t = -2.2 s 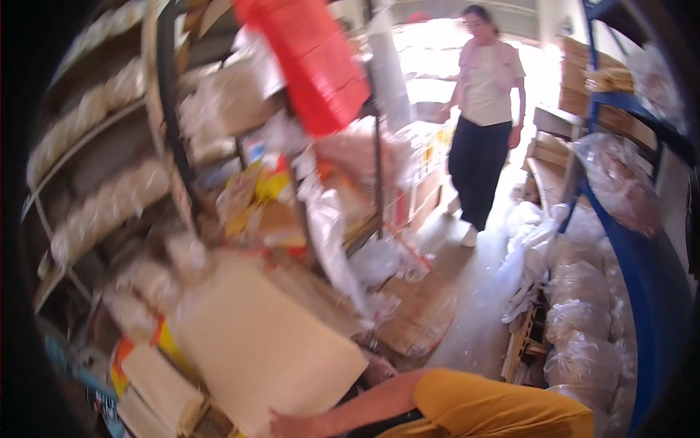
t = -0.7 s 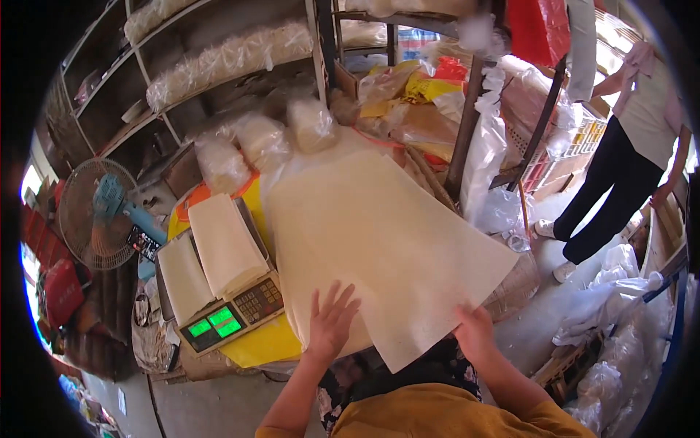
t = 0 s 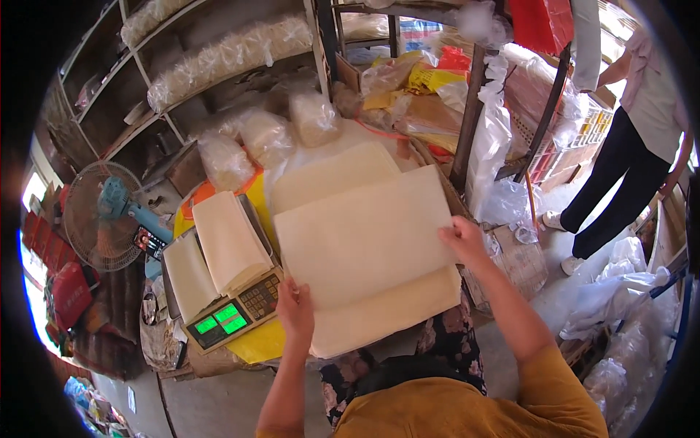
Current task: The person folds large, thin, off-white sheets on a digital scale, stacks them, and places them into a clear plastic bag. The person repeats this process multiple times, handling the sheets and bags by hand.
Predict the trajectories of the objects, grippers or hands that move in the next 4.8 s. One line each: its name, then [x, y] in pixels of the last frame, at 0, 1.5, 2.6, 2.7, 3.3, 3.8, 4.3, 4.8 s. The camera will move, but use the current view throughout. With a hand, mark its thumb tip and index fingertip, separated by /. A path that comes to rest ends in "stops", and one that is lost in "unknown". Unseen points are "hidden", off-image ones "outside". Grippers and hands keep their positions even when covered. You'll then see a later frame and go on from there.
large thin off-white sheet: [366, 239] [359, 269] [360, 256] [359, 256] [219, 227] [224, 236] stops
large thin off-white sheet: [334, 175] [334, 175] [334, 175] [334, 175] [334, 175] [334, 175] [355, 245] [395, 164]
left hand: [306, 289]/[299, 281] [327, 307]/[307, 287] [346, 260]/[326, 242] [341, 260]/[315, 242] [223, 253]/[201, 234] [223, 288]/[195, 275] [326, 334]/[331, 320] [358, 315]/[332, 290]
right hand: [439, 236]/[446, 231] [421, 280]/[422, 269] [397, 249]/[387, 229] [394, 249]/[387, 230] [393, 292]/[385, 273] [359, 330]/[352, 320] [354, 307]/[354, 284] [443, 181]/[435, 176]

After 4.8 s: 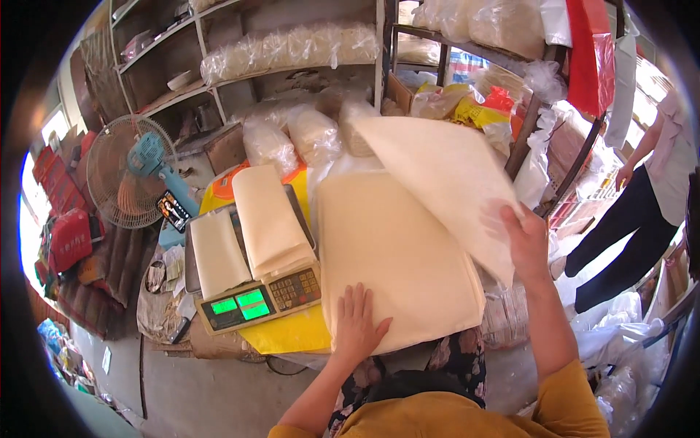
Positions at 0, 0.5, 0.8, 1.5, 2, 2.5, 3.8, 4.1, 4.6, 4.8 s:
large thin off-white sheet: [448, 186] [439, 236] [411, 274] [395, 249] [410, 243] [394, 277] [390, 267] [405, 290] [399, 265] [394, 266]
left hand: [388, 320]/[369, 291] [396, 310]/[391, 287] [373, 326]/[383, 321] [387, 308]/[377, 284] [363, 289]/[357, 271] [349, 312]/[339, 295] [358, 311]/[365, 288] [359, 333]/[373, 311] [355, 279]/[345, 259] [374, 268]/[363, 241]
right hand: [504, 209]/[496, 203] [515, 287]/[512, 276] [505, 342]/[510, 299] [459, 258]/[466, 236] [418, 287]/[406, 268] [451, 301]/[450, 299] [584, 253]/[588, 236] [460, 326]/[440, 302] [444, 266]/[459, 271] [438, 263]/[451, 263]

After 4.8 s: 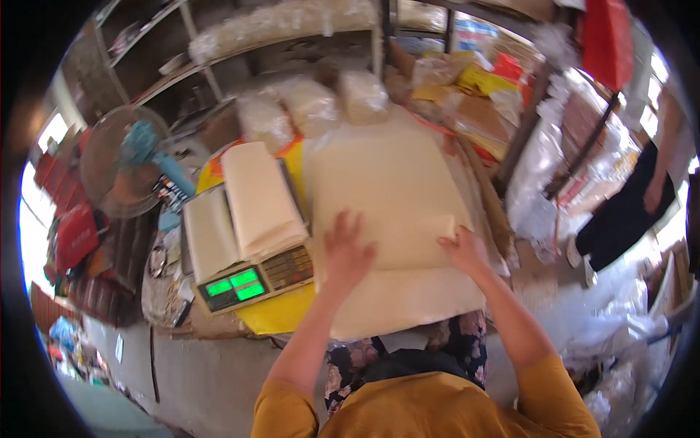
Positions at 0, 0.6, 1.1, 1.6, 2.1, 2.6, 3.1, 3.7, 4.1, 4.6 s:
large thin off-white sheet: [394, 241] [408, 257] [258, 175] [264, 190] stops
large thin off-white sheet: [383, 175] [383, 175] [383, 175] [383, 175] [383, 175] [397, 216] [405, 209] [462, 144] [421, 248] [392, 229]
left hand: [371, 244]/[359, 216] [398, 263]/[384, 248] [253, 196]/[233, 173] [233, 214]/[213, 198] [293, 302]/[280, 282] [367, 292]/[369, 278] [376, 290]/[370, 274] [373, 290]/[360, 260] [373, 297]/[387, 288] [329, 270]/[323, 256]
right hand: [440, 240]/[455, 239] [450, 254]/[453, 241] [392, 259]/[391, 232] [392, 299]/[388, 293] [371, 326]/[373, 324] [385, 298]/[374, 277] [385, 281]/[385, 263] [545, 201]/[534, 198] [484, 315]/[483, 299] [473, 240]/[476, 240]

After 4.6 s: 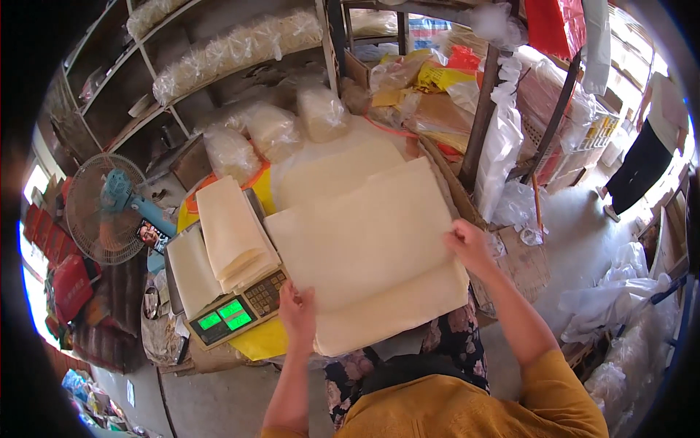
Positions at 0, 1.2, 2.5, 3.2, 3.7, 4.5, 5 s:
large thin off-white sheet: [366, 241] [379, 265] [386, 260] [378, 244] [230, 201] [230, 223] [230, 223]
large thin off-white sheet: [328, 170] [328, 170] [328, 170] [328, 170] [328, 170] [328, 170] [288, 246]
left hand: [307, 292]/[300, 280] [323, 314]/[287, 291] [338, 273]/[328, 256] [358, 239]/[328, 220] [224, 233]/[204, 211] [274, 328]/[268, 315] [365, 311]/[351, 288]
right hand: [444, 239]/[448, 239] [430, 299]/[421, 293] [435, 274]/[436, 256] [411, 248]/[409, 225] [402, 295]/[397, 273] [355, 320]/[356, 319] [418, 235]/[393, 220]

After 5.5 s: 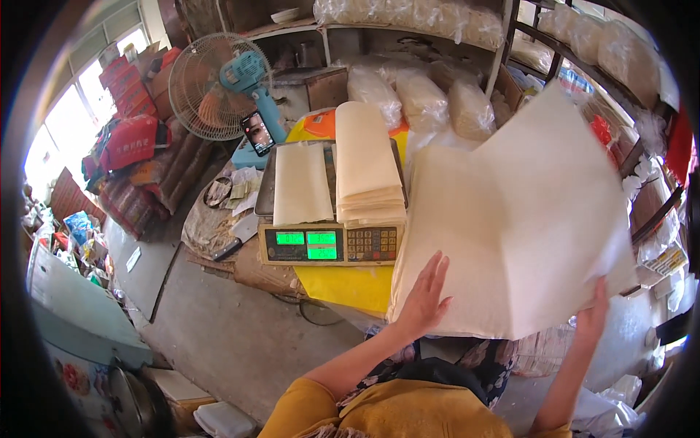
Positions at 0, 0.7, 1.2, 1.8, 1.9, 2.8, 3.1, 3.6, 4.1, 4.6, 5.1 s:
large thin off-white sheet: [536, 224] [483, 284] [471, 252] [472, 255] [473, 256] [467, 272] [468, 267] [482, 254] [473, 256] [478, 267] [456, 253]
left hand: [453, 297]/[450, 262] [414, 314]/[434, 305] [447, 292]/[447, 261] [441, 297]/[448, 267] [430, 294]/[440, 268] [425, 286]/[423, 272] [446, 293]/[448, 261] [444, 248]/[429, 237] [458, 248]/[452, 227] [460, 278]/[450, 271] [453, 267]/[450, 234]
right hand: [604, 279]/[597, 270] [549, 323]/[550, 311] [535, 262]/[540, 269] [506, 284]/[510, 263] [508, 284]/[512, 263] [508, 290]/[510, 287] [501, 280]/[526, 250] [524, 272]/[525, 278] [497, 265]/[507, 243] [498, 280]/[502, 278] [481, 264]/[489, 248]

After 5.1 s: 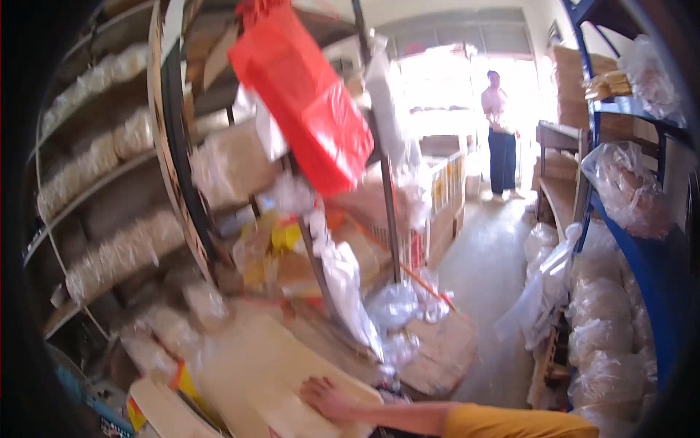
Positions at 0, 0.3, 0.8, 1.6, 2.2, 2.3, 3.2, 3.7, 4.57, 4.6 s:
large thin off-white sheet: [290, 414] [297, 408] [172, 407] [167, 409] stops
large thin off-white sheet: [252, 356] [252, 356] [252, 356] [252, 356] [293, 394] [293, 393] [288, 373] [341, 260] [293, 255] [295, 241]
left hand: [292, 428]/[268, 411] [303, 434]/[278, 420] [168, 426]/[152, 412] outside outside outside [311, 430]/[279, 423] stops
right hand: [310, 404]/[303, 390] [333, 401]/[324, 390] [323, 393]/[315, 383] outside outside outside [319, 426]/[307, 411] [335, 258]/[332, 253] [254, 252]/[256, 253] [258, 237]/[258, 241]

